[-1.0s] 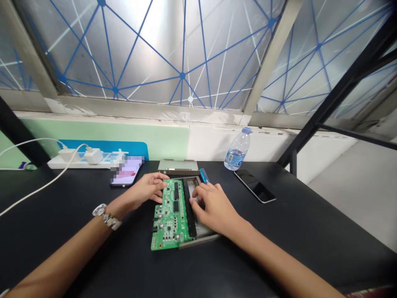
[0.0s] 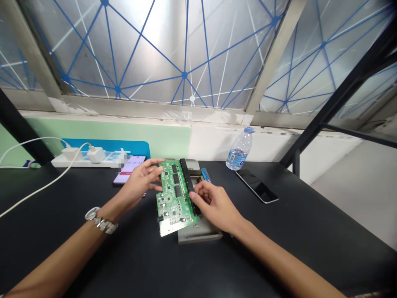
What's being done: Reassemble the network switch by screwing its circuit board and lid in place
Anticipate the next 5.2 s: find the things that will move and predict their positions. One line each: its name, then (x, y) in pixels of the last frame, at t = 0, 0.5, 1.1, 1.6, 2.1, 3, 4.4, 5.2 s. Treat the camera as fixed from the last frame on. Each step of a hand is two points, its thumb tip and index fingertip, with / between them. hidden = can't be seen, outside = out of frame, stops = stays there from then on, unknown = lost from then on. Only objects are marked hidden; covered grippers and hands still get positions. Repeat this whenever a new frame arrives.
green circuit board with black ports: (176, 197) (184, 195) (178, 192) (180, 192) (182, 192) (184, 182) (185, 201) (187, 187)
left hand: (166, 168)/(164, 162) (179, 181)/(182, 173) (178, 177)/(183, 175) (181, 177)/(180, 173) (183, 181)/(182, 172) (189, 206)/(187, 169) (181, 195)/(169, 152) (191, 193)/(188, 185)
right hand: (193, 192)/(195, 197) (193, 194)/(194, 195) (189, 197)/(180, 189) (188, 202)/(194, 204) (181, 222)/(196, 217) (185, 220)/(187, 216) (185, 207)/(193, 212) (192, 196)/(195, 201)

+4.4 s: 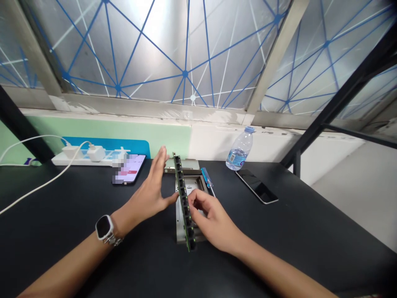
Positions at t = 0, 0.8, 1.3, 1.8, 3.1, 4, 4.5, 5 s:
green circuit board with black ports: (184, 200) (187, 187) (188, 185) (187, 202) (186, 193) (188, 200) (184, 188) (186, 186)
left hand: (180, 195)/(169, 151) (190, 193)/(188, 184) (176, 186)/(182, 177) (188, 194)/(195, 183) (172, 185)/(175, 179) (188, 203)/(191, 179) (177, 187)/(178, 166) (173, 181)/(174, 169)
right hand: (184, 206)/(192, 212) (191, 196)/(194, 201) (200, 185)/(204, 190) (183, 218)/(194, 217) (206, 185)/(201, 182) (192, 251)/(192, 177) (192, 219)/(190, 174) (193, 199)/(196, 170)

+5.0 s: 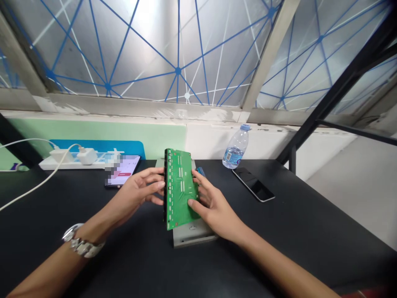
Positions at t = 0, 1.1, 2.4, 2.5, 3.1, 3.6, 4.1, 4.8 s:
green circuit board with black ports: (181, 189) (183, 187) (181, 206) (181, 206) (182, 200) (186, 213) (192, 200) (177, 190)
left hand: (166, 184)/(168, 171) (165, 184)/(173, 174) (182, 207)/(171, 163) (182, 208)/(171, 163) (181, 226)/(173, 166) (178, 223)/(188, 179) (180, 200)/(184, 179) (169, 182)/(174, 169)
right hand: (188, 202)/(190, 171) (193, 198)/(182, 182) (185, 206)/(179, 182) (185, 206)/(179, 184) (183, 190)/(187, 215) (185, 197)/(192, 206) (192, 184)/(194, 190) (189, 194)/(188, 196)

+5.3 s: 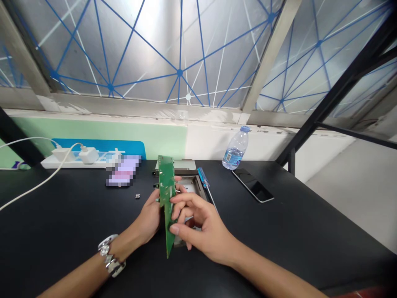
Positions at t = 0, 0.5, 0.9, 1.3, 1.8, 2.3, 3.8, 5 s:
green circuit board with black ports: (167, 201) (177, 197) (189, 181) (189, 182) (188, 198) (185, 205) (183, 201) (183, 209)
left hand: (175, 193)/(178, 181) (174, 185)/(177, 177) (172, 182)/(174, 172) (172, 182)/(172, 185) (169, 187)/(172, 182) (182, 197)/(179, 195) (177, 188)/(176, 191) (171, 184)/(189, 181)
right hand: (171, 233)/(171, 203) (177, 218)/(183, 208) (200, 184)/(206, 193) (200, 182)/(206, 195) (211, 192)/(201, 186) (201, 211)/(187, 183) (194, 226)/(187, 182) (179, 258)/(186, 176)

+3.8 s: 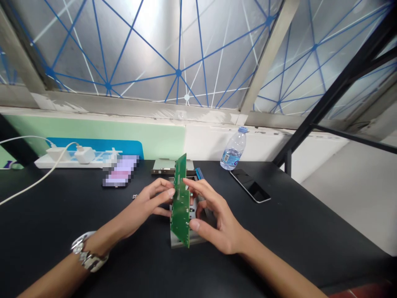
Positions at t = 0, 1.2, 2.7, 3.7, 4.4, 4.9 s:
green circuit board with black ports: (181, 201) (180, 209) (179, 197) (186, 184) (189, 208) (185, 192)
left hand: (175, 189)/(174, 191) (169, 185)/(187, 182) (173, 183)/(180, 177) (167, 200)/(185, 189) (174, 212)/(174, 167) (167, 194)/(159, 162)
right hand: (191, 227)/(185, 182) (176, 259)/(184, 176) (184, 215)/(179, 184) (201, 190)/(195, 174) (205, 187)/(189, 172) (197, 198)/(190, 182)

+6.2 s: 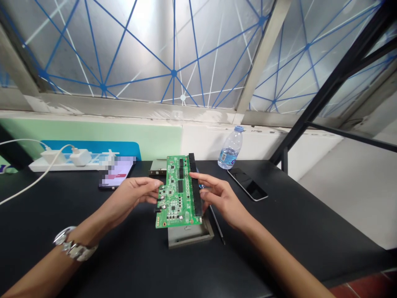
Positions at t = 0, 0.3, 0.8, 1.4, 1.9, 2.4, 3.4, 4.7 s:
green circuit board with black ports: (179, 192) (178, 193) (178, 190) (174, 198) (170, 191) (170, 193) (170, 199) (179, 189)
left hand: (161, 183)/(164, 187) (165, 189)/(165, 191) (165, 184)/(170, 186) (175, 200)/(179, 182) (171, 190)/(174, 180) (171, 192)/(174, 180) (169, 196)/(177, 180) (168, 192)/(172, 172)
right hand: (200, 195)/(190, 175) (197, 206)/(192, 166) (185, 235)/(186, 172) (171, 257)/(178, 183) (177, 238)/(176, 238) (176, 242)/(177, 244) (175, 256)/(177, 256) (187, 210)/(193, 204)

